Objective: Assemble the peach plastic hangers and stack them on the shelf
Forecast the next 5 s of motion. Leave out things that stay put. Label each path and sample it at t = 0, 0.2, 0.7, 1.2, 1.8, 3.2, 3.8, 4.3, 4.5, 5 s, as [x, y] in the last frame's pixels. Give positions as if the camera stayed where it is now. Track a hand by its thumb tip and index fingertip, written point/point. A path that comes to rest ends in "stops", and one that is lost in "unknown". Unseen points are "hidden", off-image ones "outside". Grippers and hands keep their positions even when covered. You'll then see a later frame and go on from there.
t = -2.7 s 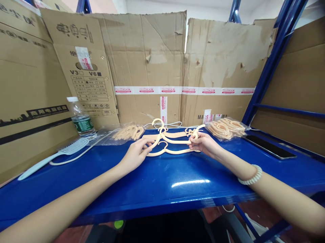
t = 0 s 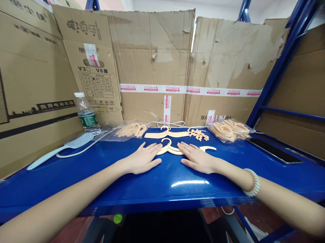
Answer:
peach plastic hanger: [168, 134] [168, 134] [168, 134] [168, 134] [168, 134] [168, 134] [168, 134] [167, 133] [167, 134] [166, 123]
left hand: [161, 160]/[164, 147] [162, 157]/[165, 145] [158, 153]/[163, 142] [157, 153]/[161, 147] [155, 152]/[161, 147] [149, 139]/[152, 134] [150, 138]/[154, 135] [149, 137]/[153, 136] [150, 137]/[153, 137] [148, 129]/[152, 129]
right hand: [181, 161]/[176, 146] [179, 158]/[176, 144] [197, 131]/[190, 132] [209, 122]/[200, 131] [209, 122]/[200, 132] [201, 123]/[198, 120] [195, 132]/[193, 132] [194, 132]/[192, 132] [194, 131]/[191, 131] [200, 119]/[197, 120]

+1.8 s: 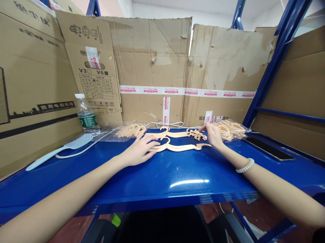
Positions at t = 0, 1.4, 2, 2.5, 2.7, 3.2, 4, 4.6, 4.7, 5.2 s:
peach plastic hanger: [167, 134] [167, 134] [167, 134] [167, 133] [167, 133] [166, 122] [166, 141] [168, 143] [168, 143] [166, 140]
small peach plastic hook piece: hidden hidden hidden hidden hidden [198, 120] [198, 132] [198, 133] [196, 133] [198, 137]
left hand: [155, 151]/[161, 146] [149, 138]/[152, 134] [150, 138]/[153, 135] [149, 137]/[153, 136] [149, 137]/[153, 137] [148, 129]/[152, 129] [148, 145]/[151, 147] [148, 148]/[151, 150] stops
right hand: [207, 122]/[199, 131] [199, 123]/[197, 120] [194, 132]/[192, 132] [193, 132]/[190, 132] [192, 131]/[190, 131] [198, 119]/[195, 120] [200, 128]/[195, 132] [194, 139]/[195, 138] [194, 141]/[195, 139] [195, 141]/[197, 142]

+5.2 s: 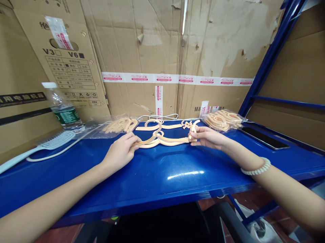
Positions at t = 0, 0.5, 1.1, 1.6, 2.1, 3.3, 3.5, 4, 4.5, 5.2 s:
small peach plastic hook piece: [193, 130] [191, 132] [192, 131] [193, 129] [197, 126] [195, 139] [195, 139] [195, 139] [196, 138] hidden
left hand: [136, 145]/[141, 145] [137, 144]/[141, 146] [137, 145]/[142, 145] [138, 146]/[143, 146] [142, 148]/[145, 145] [136, 146]/[138, 147] [136, 145]/[140, 145] [144, 150]/[141, 152] [141, 149]/[143, 151] [142, 148]/[146, 140]
right hand: [190, 135]/[193, 135] [188, 138]/[191, 137] [187, 139]/[191, 139] [185, 137]/[192, 136] [187, 133]/[193, 132] [198, 141]/[197, 139] [197, 142]/[198, 140] [195, 143]/[197, 140] [196, 137]/[198, 138] [183, 146]/[179, 136]

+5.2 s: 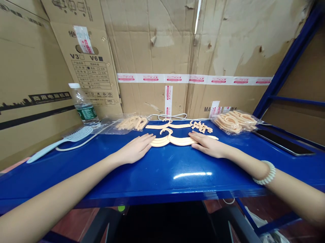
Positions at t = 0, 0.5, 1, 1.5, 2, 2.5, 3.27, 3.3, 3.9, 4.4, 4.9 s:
left hand: [152, 145]/[156, 138] [148, 143]/[152, 137] [149, 143]/[152, 136] [149, 144]/[152, 138] [149, 144]/[153, 138] [149, 144]/[153, 139] [146, 138]/[148, 140] [146, 138]/[148, 140] [146, 140]/[149, 142] [147, 141]/[150, 143] [150, 133]/[154, 128]
right hand: [192, 145]/[188, 135] [190, 143]/[185, 134] [201, 132]/[196, 127] [199, 136]/[195, 134] [199, 136]/[195, 135] [199, 138]/[195, 136] [206, 126]/[203, 128] [206, 126]/[203, 129] [206, 127]/[202, 128] [205, 128]/[201, 129] [200, 126]/[196, 127]

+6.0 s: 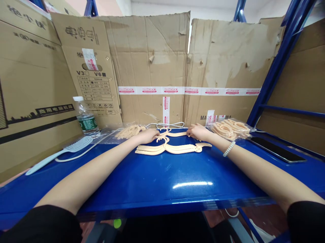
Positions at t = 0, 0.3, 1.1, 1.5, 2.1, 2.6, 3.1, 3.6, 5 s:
peach plastic hanger: [167, 134] [167, 133] [164, 133] [165, 139] [163, 142] [164, 143] [165, 144] [165, 139] [166, 144]
small peach plastic hook piece: hidden [190, 128] [195, 134] [196, 130] [197, 137] [197, 137] [197, 139] [199, 137] [199, 146]
left hand: [156, 137]/[159, 138] [156, 134]/[159, 135] [151, 143]/[155, 141] [152, 149]/[158, 145] [151, 150]/[156, 148] [152, 150]/[156, 148] [152, 150]/[157, 148] [153, 150]/[159, 148] [149, 154]/[151, 156]
right hand: [190, 135]/[189, 137] [190, 127]/[188, 128] [200, 130]/[196, 130] [196, 139]/[199, 135] [194, 142]/[195, 143] [193, 146]/[196, 145] [192, 147]/[196, 146] [191, 145]/[197, 143] [202, 151]/[203, 150]

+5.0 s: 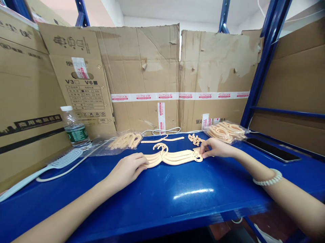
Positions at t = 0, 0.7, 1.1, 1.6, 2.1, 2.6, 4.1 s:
left hand: [146, 164]/[148, 167] [144, 164]/[146, 165] [147, 163]/[148, 153] [148, 163]/[150, 155] [147, 164]/[149, 152] [145, 164]/[148, 156] [139, 162]/[141, 162]
right hand: [200, 157]/[201, 156] [182, 163]/[176, 151] [163, 162]/[166, 149] [167, 161]/[167, 152] [167, 162]/[168, 156] [168, 163]/[168, 155] unknown

